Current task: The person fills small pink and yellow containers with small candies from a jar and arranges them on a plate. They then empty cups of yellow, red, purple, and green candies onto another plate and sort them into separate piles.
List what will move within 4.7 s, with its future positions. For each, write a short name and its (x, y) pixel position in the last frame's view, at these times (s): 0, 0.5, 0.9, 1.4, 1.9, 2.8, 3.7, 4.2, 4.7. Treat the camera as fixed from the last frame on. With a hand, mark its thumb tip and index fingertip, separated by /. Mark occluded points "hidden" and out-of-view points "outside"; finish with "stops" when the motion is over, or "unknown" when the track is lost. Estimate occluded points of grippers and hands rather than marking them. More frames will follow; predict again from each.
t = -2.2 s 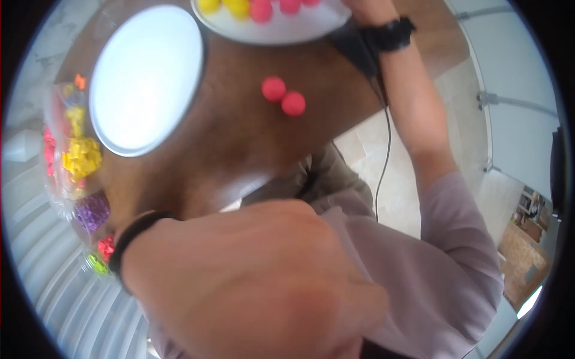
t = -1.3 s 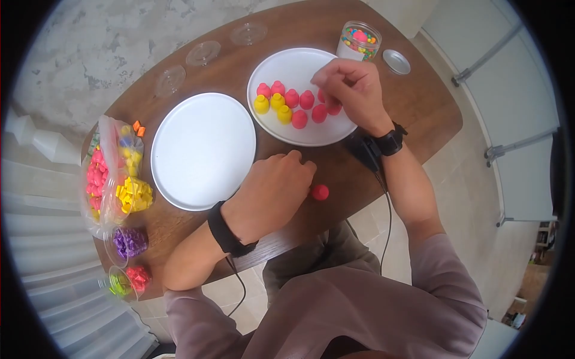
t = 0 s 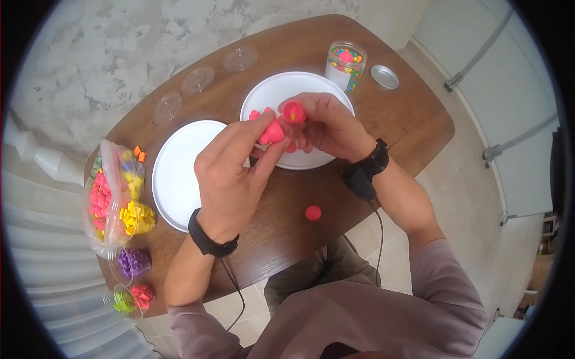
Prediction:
small pink container: (272, 133) (277, 140) (279, 139) (292, 138) (291, 142) (272, 154) (269, 142) stops
small pink container: (313, 213) (313, 213) (313, 213) (313, 213) (313, 213) (313, 213) (313, 213) (312, 183) (275, 143)
left hand: (281, 144)/(274, 112) (286, 149)/(281, 121) (286, 149)/(280, 120) (287, 155)/(282, 125) (288, 158)/(284, 127) (274, 159)/(262, 152) (311, 206)/(304, 187) (309, 196)/(309, 180) (278, 155)/(274, 126)
right hand: (306, 102)/(279, 111) (366, 47)/(366, 42) (358, 49)/(363, 41) (299, 132)/(285, 120) (293, 137)/(288, 131) (315, 75)/(303, 96) (319, 72)/(309, 93) (315, 90)/(309, 108) (284, 130)/(273, 137)

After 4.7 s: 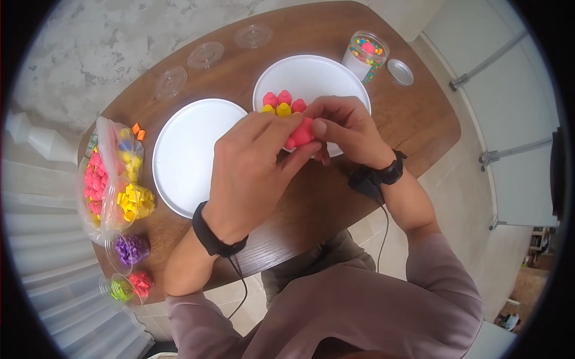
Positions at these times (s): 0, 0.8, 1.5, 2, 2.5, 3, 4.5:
small pink container: (301, 133) (280, 118) (307, 142) (326, 152) (334, 163) (309, 155) hidden
left hand: (302, 145)/(302, 115) (290, 119)/(286, 95) (316, 142)/(316, 124) (328, 164)/(324, 132) (330, 174)/(336, 147) (312, 162)/(313, 144) (290, 306)/(289, 296)
right hand: (312, 120)/(296, 125) (334, 96)/(299, 110) (381, 44)/(387, 45) (342, 150)/(327, 135) (341, 159)/(331, 155) (356, 199)/(354, 217) (374, 281)/(369, 276)

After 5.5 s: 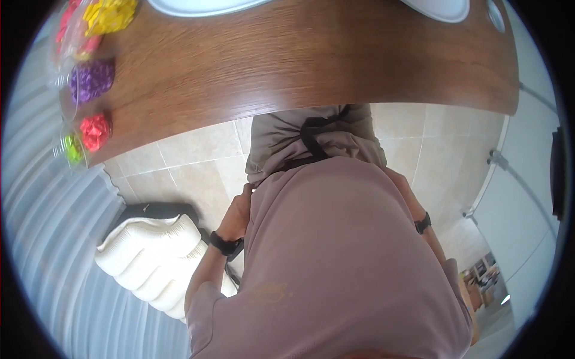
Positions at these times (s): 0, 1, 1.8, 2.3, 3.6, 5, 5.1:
left hand: (265, 208)/(256, 187) (270, 204)/(265, 198) (248, 184)/(247, 172) (244, 191)/(247, 185) (252, 166)/(250, 159) (215, 142)/(222, 149) (226, 141)/(231, 143)
right hand: (376, 187)/(374, 181) (383, 163)/(379, 153) (383, 155)/(381, 147) (272, 155)/(268, 146) (258, 138)/(263, 141) (297, 217)/(260, 198) (361, 305)/(358, 331)

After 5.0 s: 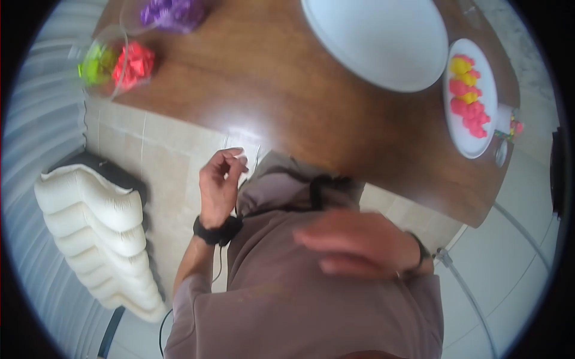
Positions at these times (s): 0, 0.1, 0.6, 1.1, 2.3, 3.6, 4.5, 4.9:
left hand: (243, 155)/(244, 164) (258, 160)/(259, 164) (332, 218)/(330, 202) (381, 231)/(392, 217) (420, 180)/(426, 176) (434, 140)/(443, 132) (445, 139)/(440, 146) (414, 197)/(421, 194)
right hand: (331, 262)/(316, 239) (392, 325)/(440, 313) unknown

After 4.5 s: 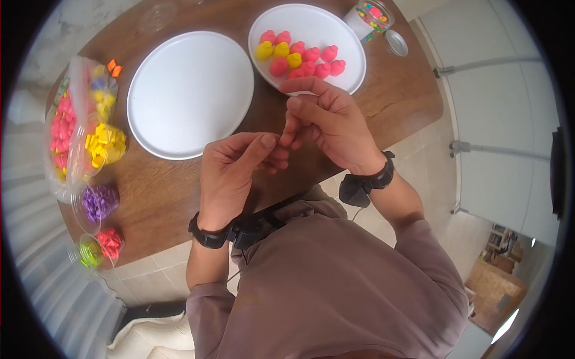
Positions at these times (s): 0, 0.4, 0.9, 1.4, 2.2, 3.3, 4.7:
left hand: (266, 136)/(278, 138) (309, 180)/(315, 171) (304, 138)/(303, 141) (244, 169)/(243, 155) (189, 172)/(198, 163) (220, 175)/(218, 166) (235, 166)/(233, 163)
right hand: (297, 98)/(281, 90) (352, 132)/(349, 89) (348, 198)/(350, 185) (302, 212)/(294, 198) (259, 203)/(241, 189) (274, 181)/(259, 173) (277, 197)/(255, 188)

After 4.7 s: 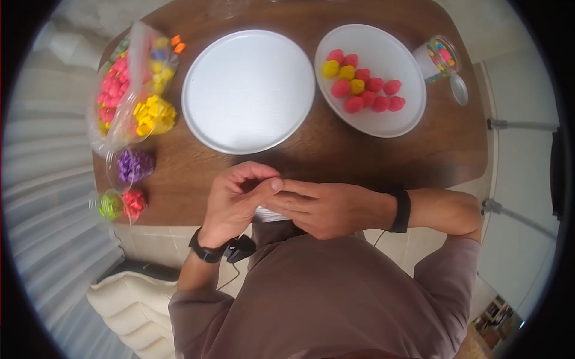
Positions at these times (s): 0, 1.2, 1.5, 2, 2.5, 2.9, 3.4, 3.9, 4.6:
clear plastic cup: (151, 116) (151, 116) (135, 109) (261, 64) (274, 78) (272, 80) (249, 95) (238, 106) (232, 112)
bunch of yellow wrapped candies: (155, 116) (155, 116) (140, 110) (265, 69) (257, 90) (250, 97) (240, 104) (233, 115) (227, 123)
left hand: (277, 181)/(276, 176) (163, 108)/(123, 101) (151, 114)/(101, 96) (286, 85)/(200, 33) (163, 86)/(179, 81) (187, 83)/(198, 81) (187, 84)/(201, 82) (174, 83)/(201, 80) (171, 88)/(200, 81)
right hand: (307, 218)/(290, 204) (301, 214)/(291, 202) (305, 208)/(289, 190) (306, 55)/(263, 50) (275, 76)/(289, 48) (269, 86)/(287, 52) (254, 110)/(266, 54) (249, 132)/(250, 64) (245, 142)/(238, 78)

